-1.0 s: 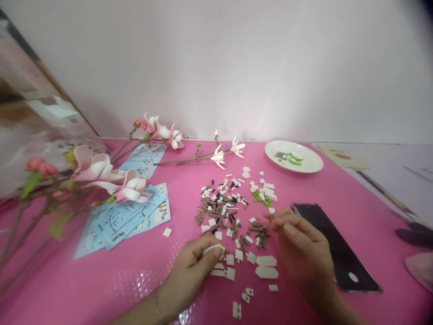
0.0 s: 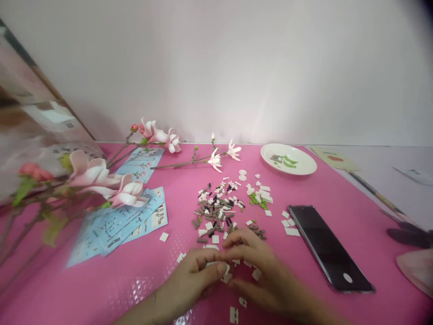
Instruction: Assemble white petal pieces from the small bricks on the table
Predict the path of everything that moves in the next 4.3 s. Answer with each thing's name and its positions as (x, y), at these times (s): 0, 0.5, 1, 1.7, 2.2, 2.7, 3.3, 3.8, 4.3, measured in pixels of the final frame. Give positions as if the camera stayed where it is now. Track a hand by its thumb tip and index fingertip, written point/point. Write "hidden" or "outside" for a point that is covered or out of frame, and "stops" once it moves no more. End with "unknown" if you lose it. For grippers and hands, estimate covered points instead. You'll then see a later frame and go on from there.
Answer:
white brick petal: (218, 267) (235, 264) (240, 277) stops
white brick petal plate: (265, 195) (265, 195) (265, 195) (265, 195) (272, 189) (246, 194) (212, 247) stops
left hand: (231, 265)/(230, 279) (217, 240)/(224, 249) (209, 236)/(214, 247) (211, 238)/(214, 248) (212, 239)/(213, 250) (205, 239)/(229, 237) (199, 228)/(227, 233) stops
right hand: (233, 279)/(221, 261) (245, 264)/(237, 259) (250, 273)/(237, 273) (248, 225)/(238, 218) (266, 183)/(269, 181) (241, 200)/(245, 206) unknown

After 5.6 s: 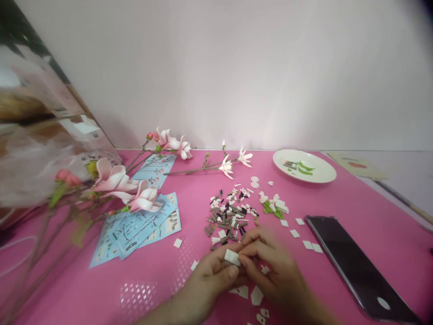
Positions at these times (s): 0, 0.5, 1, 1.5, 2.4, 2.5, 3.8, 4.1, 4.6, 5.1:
white brick petal plate: (232, 257) (231, 259) (231, 267) (228, 269) (215, 248) (215, 248) (239, 267) (238, 268) (235, 263) (234, 264)
left hand: (243, 268)/(253, 255) (237, 263)/(244, 242) (236, 271)/(245, 250) (234, 267)/(239, 247) (216, 242)/(223, 233) (217, 243)/(222, 232) (246, 274)/(250, 265) (244, 268)/(247, 271) (241, 264)/(246, 274) (242, 265)/(244, 278)
right hand: (244, 253)/(244, 263) (244, 259)/(241, 263) (242, 268)/(241, 275) (243, 268)/(240, 275) (281, 210)/(271, 215) (262, 222)/(259, 226) (243, 248)/(241, 259) (241, 251)/(241, 261) (241, 254)/(240, 264) (241, 256)/(241, 266)

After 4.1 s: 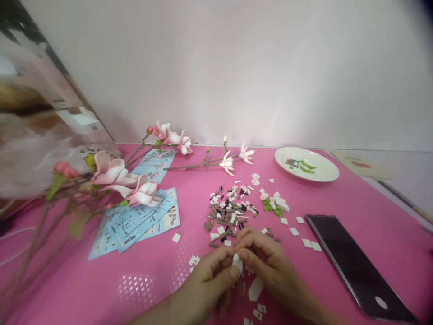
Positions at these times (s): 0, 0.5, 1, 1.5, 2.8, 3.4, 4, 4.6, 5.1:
white brick petal plate: (237, 265) (234, 260) (233, 261) (233, 265) (248, 299) (238, 265) (229, 251) (229, 254) (230, 254)
left hand: (243, 264)/(246, 267) (239, 261)/(245, 270) (241, 262)/(243, 275) (243, 265)/(241, 282) (259, 304)/(262, 313) (245, 273)/(248, 269) (240, 256)/(236, 257) (238, 257)/(235, 264) (242, 262)/(238, 262)
right hand: (240, 247)/(239, 258) (240, 251)/(238, 261) (240, 252)/(239, 262) (240, 260)/(237, 268) (246, 235)/(239, 230) (246, 236)/(238, 236) (243, 246)/(240, 252) (242, 253)/(242, 259) (241, 251)/(242, 262)

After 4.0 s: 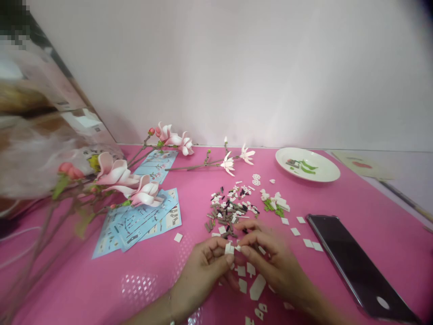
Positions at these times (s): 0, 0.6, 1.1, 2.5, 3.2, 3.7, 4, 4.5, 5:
white brick petal plate: (230, 250) (231, 253) (231, 254) (232, 258) (231, 260) stops
left hand: (241, 256)/(237, 256) (240, 256)/(237, 263) (243, 261)/(239, 261) (236, 258)/(238, 274) (239, 266)/(239, 275) (240, 265)/(240, 279) (238, 261)/(239, 272) (239, 264)/(240, 271) (237, 263)/(238, 276)
right hand: (244, 245)/(241, 252) (243, 253)/(243, 259) (242, 250)/(243, 262) (241, 256)/(241, 260) (243, 256)/(244, 262) (243, 257)/(243, 267) (242, 254)/(245, 266) (242, 254)/(243, 266) (240, 254)/(242, 267)

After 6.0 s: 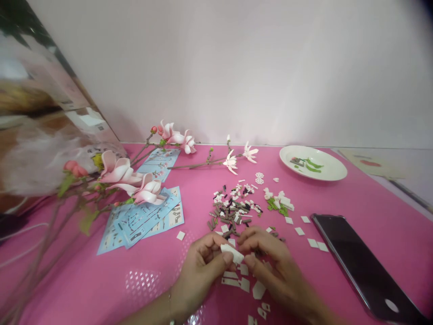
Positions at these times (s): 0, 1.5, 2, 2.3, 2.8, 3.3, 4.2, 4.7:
white brick petal plate: (232, 254) (232, 258) (229, 253) (229, 252) (230, 256) (227, 256) (229, 263) (229, 266)
left hand: (233, 252)/(230, 255) (239, 257)/(227, 265) (235, 251)/(224, 261) (234, 249)/(225, 258) (236, 253)/(229, 262) (243, 259)/(232, 264) (243, 266)/(231, 273) (242, 268)/(230, 279)
right hand: (245, 254)/(242, 258) (249, 233)/(246, 235) (249, 248)/(249, 253) (246, 252)/(244, 252) (248, 257)/(241, 262) (247, 259)/(243, 264) (243, 263)/(246, 273) (244, 271)/(247, 277)

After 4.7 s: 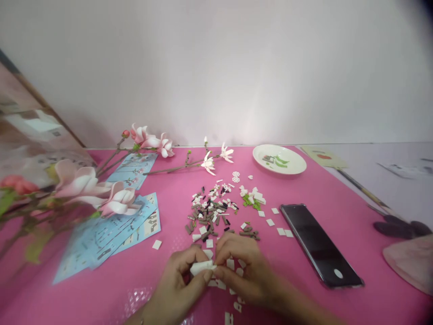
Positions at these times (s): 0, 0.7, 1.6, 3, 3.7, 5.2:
white brick petal plate: (202, 267) (202, 269) (202, 267) (199, 262) (203, 258) (206, 262)
left hand: (214, 266)/(204, 279) (213, 268)/(205, 280) (215, 266)/(206, 276) (212, 260)/(203, 270) (215, 257)/(212, 265) (214, 264)/(219, 267)
right hand: (215, 269)/(219, 274) (239, 222)/(233, 213) (220, 226)/(214, 212) (226, 232)/(221, 236) (224, 257)/(214, 263) (220, 258)/(220, 265)

